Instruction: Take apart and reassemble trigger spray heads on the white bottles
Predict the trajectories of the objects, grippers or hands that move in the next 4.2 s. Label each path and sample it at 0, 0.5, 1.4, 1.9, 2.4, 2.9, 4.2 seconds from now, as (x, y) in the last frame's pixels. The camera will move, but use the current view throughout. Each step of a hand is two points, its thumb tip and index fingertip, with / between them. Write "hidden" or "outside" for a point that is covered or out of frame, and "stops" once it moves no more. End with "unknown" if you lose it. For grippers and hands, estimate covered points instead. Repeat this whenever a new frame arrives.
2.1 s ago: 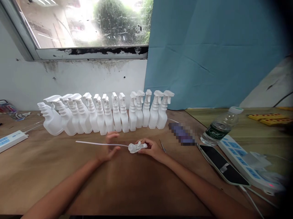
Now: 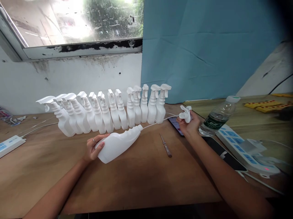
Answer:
white trigger spray head with dip tube: (186, 114) (185, 114) (139, 109) (139, 110) (139, 111) stops
white plastic bottle: (118, 145) (119, 145) (140, 136) (140, 138) (138, 138) (137, 141) (136, 142)
left hand: (103, 143)/(109, 136) (105, 144)/(111, 137) (136, 148)/(133, 134) (136, 109)/(135, 106) (135, 110)/(134, 108) stops
right hand: (190, 109)/(187, 111) (188, 109)/(185, 111) (135, 109)/(138, 112) (144, 112)/(136, 119) (140, 119)/(135, 116) (136, 123)/(136, 106) (133, 124)/(132, 119)

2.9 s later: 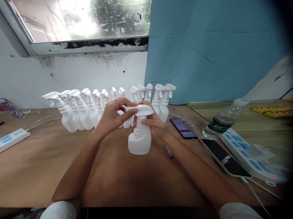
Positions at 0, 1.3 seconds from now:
right hand: (139, 122)/(140, 105) (136, 123)/(135, 118)

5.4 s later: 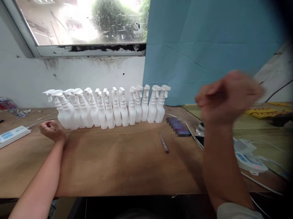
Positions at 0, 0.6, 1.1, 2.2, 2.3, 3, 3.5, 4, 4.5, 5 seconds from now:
white plastic bottle: (160, 111) (160, 111) (160, 111) (160, 111) (160, 111) (160, 111) (165, 106) (145, 114) (132, 127) (131, 131)
white trigger spray head: (165, 89) (165, 89) (165, 89) (165, 89) (165, 89) (165, 89) (175, 84) (163, 92) (128, 99) (147, 113)
left hand: (53, 121)/(52, 122) (113, 137)/(115, 138) (121, 137)/(124, 135) (122, 136)/(125, 136) (121, 136)/(124, 136) (121, 137)/(124, 136) (121, 137)/(124, 136) (121, 137)/(125, 136) (133, 147)/(127, 123) (128, 141)/(129, 126)
right hand: (210, 78)/(202, 93) (156, 132)/(161, 134) (158, 130)/(159, 133) (158, 129)/(160, 132) (159, 129)/(161, 132) (158, 119)/(161, 116) (165, 116)/(168, 116) (145, 128)/(151, 128) (134, 139)/(138, 137) (140, 128)/(145, 120)

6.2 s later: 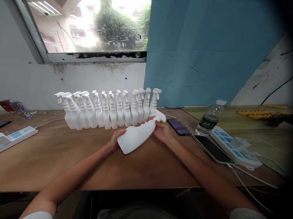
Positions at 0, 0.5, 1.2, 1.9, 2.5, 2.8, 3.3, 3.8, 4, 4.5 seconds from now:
white plastic bottle: (135, 137) (135, 136) (135, 136) (150, 129) (169, 116) (163, 114) (161, 113) stops
white trigger spray head: (159, 116) (157, 114) (183, 101) (180, 106) (187, 92) (172, 94) (169, 94) (175, 93) (184, 89) (134, 131)
thin white dip tube: hidden hidden (163, 113) (163, 134) (184, 124) (176, 119) (172, 117) (173, 118) (170, 121) (159, 133)
left hand: (126, 130)/(129, 133) (125, 129)/(129, 131) (124, 128)/(129, 130) (145, 135)/(143, 128) (154, 147)/(153, 137) (152, 147)/(152, 139) (151, 147)/(152, 140) (151, 146)/(151, 140) (151, 145)/(150, 139) (129, 125)/(137, 130)
right hand: (155, 120)/(153, 118) (155, 120)/(154, 117) (183, 106)/(179, 106) (173, 110)/(173, 110) (171, 102)/(182, 95) (164, 103)/(170, 97) (161, 103)/(168, 98) (167, 98)/(174, 95) (176, 95)/(181, 91) (141, 135)/(136, 129)

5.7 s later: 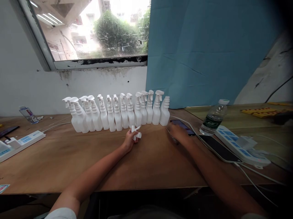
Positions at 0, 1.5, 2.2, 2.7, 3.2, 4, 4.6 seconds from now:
white trigger spray head: (136, 133) (139, 136) (139, 137) (137, 136) (137, 134) (145, 138) (145, 138)
white plastic bottle: (156, 113) (156, 113) (156, 113) (156, 113) (156, 113) (156, 113) (160, 121)
white trigger spray head with dip tube: (159, 94) (159, 94) (159, 94) (159, 94) (159, 94) (159, 94) (166, 92)
small screwdriver: (174, 139) (158, 140) (158, 138) (153, 148) (167, 136) (171, 98) (169, 93)
small white ring gasket: hidden hidden hidden (137, 135) (149, 135) (156, 140) (161, 143)
left hand: (139, 131)/(136, 131) (141, 131)/(140, 136) (141, 132)/(138, 136) (138, 130)/(137, 135) (138, 128)/(138, 132) (144, 135)/(140, 139) (141, 132)/(139, 130)
right hand: (172, 128)/(170, 126) (148, 138)/(147, 138) (147, 138)/(148, 140) (144, 143)/(140, 142) (157, 130)/(152, 132) (166, 97)/(168, 99) (165, 94)/(169, 97)

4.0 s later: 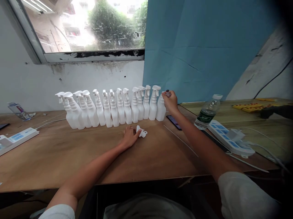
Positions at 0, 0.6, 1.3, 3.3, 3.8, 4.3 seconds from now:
white plastic bottle: (153, 109) (156, 116) (144, 125) (156, 112) (156, 112) (155, 109)
white trigger spray head with dip tube: (156, 89) (162, 87) (157, 96) outside (237, 114) (197, 117)
small screwdriver: (168, 93) (166, 88) (164, 101) (263, 91) (209, 124) (188, 130)
left hand: (141, 130)/(137, 134) (138, 127)/(135, 126) (149, 140)/(137, 120) (154, 124)/(152, 110) (159, 123)/(152, 111) (157, 119)/(153, 112)
right hand: (162, 93)/(164, 95) (162, 89)/(165, 92) (150, 102)/(159, 100) outside/(250, 67) (226, 119)/(213, 118) (192, 121)/(182, 121)

